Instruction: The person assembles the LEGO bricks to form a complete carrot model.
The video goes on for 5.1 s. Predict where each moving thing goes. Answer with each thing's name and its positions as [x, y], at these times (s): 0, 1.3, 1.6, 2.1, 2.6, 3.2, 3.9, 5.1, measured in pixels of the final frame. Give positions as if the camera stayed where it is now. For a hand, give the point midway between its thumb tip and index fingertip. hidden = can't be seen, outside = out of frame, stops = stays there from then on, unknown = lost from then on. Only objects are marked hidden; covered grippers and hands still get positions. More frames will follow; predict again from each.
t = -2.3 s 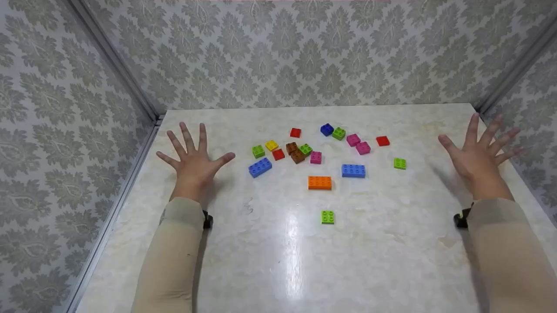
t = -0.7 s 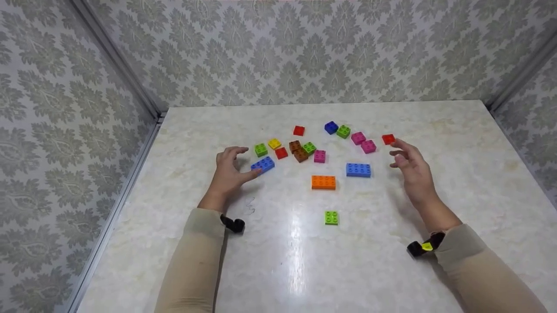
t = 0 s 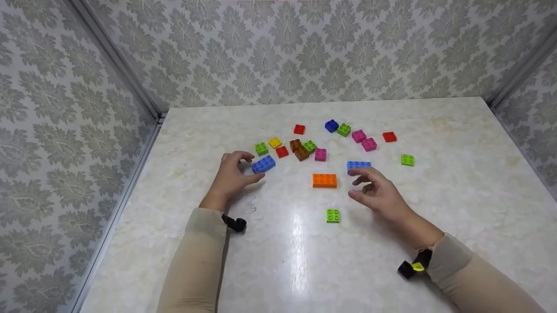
long light blue LEGO brick: [263, 164] [263, 165] [266, 164] [285, 165] [304, 180] [323, 205] [330, 212] [333, 212]
left hand: [255, 165] [254, 168] [256, 167] [274, 168] [293, 181] [310, 203] [316, 211] [323, 212]
right hand: [344, 180] [331, 215] stops

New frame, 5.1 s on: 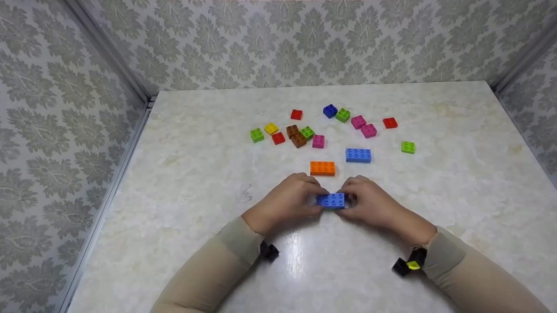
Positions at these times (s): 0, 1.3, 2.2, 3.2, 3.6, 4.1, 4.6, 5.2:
long orange LEGO brick: [322, 168] [322, 168] [322, 168] [318, 169] [310, 169] [313, 177] [317, 185] [319, 190]
left hand: [321, 201] [321, 202] [306, 160] [311, 169] [303, 171] [305, 178] [309, 185] [312, 193]
right hand: [329, 204] [326, 202] [332, 199] [332, 195] stops

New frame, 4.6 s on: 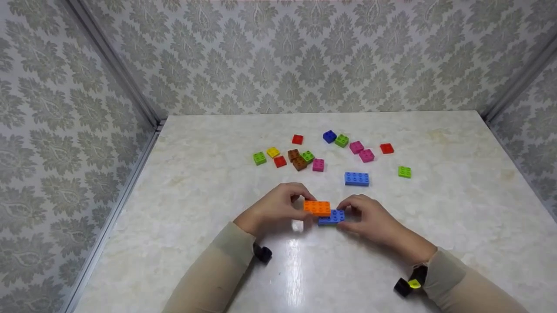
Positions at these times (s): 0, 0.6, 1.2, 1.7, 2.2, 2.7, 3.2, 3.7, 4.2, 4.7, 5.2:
long light blue LEGO brick: [357, 179] [357, 179] [357, 179] [357, 179] [357, 179] [358, 180] [356, 185] [355, 184] [354, 187] [349, 195] [346, 204]
right hand: [332, 216] [331, 216] [332, 217] [332, 216] [349, 185] [359, 181] [359, 184] [355, 183] [353, 187] [350, 193] [347, 201]

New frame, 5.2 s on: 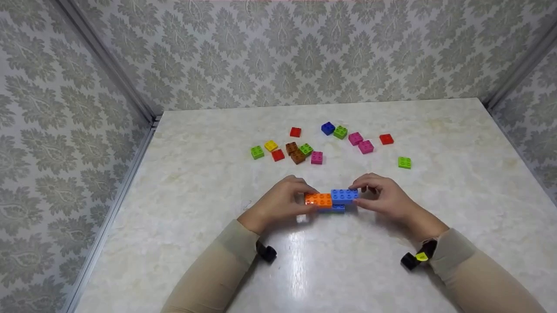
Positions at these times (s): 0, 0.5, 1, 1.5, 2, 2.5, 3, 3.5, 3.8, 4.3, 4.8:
brown square LEGO brick: [298, 156] [298, 156] [298, 156] [298, 156] [298, 156] [298, 156] [298, 156] [297, 158] [298, 157] [299, 159] [311, 171]
left hand: [314, 201] [314, 200] [313, 199] [318, 201] [319, 200] [308, 175] [292, 153] [294, 162] [294, 161] [298, 159] [307, 170]
right hand: [346, 194] [339, 198] [334, 200] [332, 199] [334, 197] [341, 197] stops

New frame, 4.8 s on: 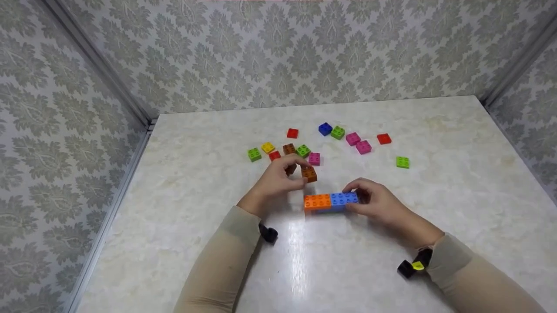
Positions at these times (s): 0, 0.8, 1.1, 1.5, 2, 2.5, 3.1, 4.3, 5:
long light blue LEGO brick: [332, 209] [332, 208] [331, 208] [332, 209] [331, 209] [332, 208] [332, 209] [327, 197] [327, 197]
long orange LEGO brick: [317, 202] [321, 201] [321, 201] [321, 201] [321, 201] [321, 201] [321, 201] [316, 191] [316, 189]
long light blue LEGO brick: [345, 199] [344, 199] [345, 199] [345, 199] [344, 200] [344, 200] [344, 201] [339, 189] [336, 188]
brown square LEGO brick: [309, 174] [311, 196] [311, 196] [311, 198] [311, 198] [310, 197] [310, 197] [307, 187] [305, 186]
pink square LEGO brick: [364, 147] [364, 147] [364, 147] [364, 147] [364, 147] [363, 147] [360, 161] [353, 171] [347, 183]
left hand: [304, 172] [307, 197] [309, 197] [310, 199] [309, 199] [309, 199] [308, 199] [305, 188] [304, 187]
right hand: [339, 198] [340, 197] [340, 198] [340, 198] [356, 154] [356, 153] [356, 161] [345, 170] [339, 182]

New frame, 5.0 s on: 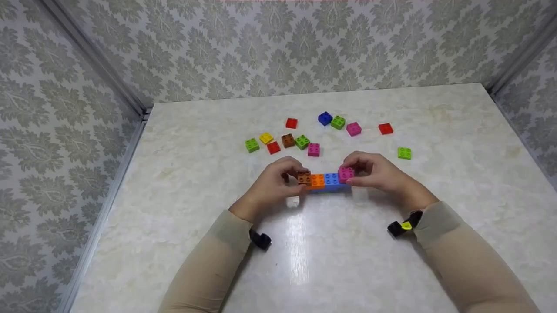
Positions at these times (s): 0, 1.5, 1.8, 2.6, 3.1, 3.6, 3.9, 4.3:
lime green square LEGO brick: [252, 144] [252, 144] [251, 149] [289, 156] [310, 166] [317, 175] stops
left hand: [303, 179] [250, 142] [248, 148] [287, 151] [308, 165] [315, 174] stops

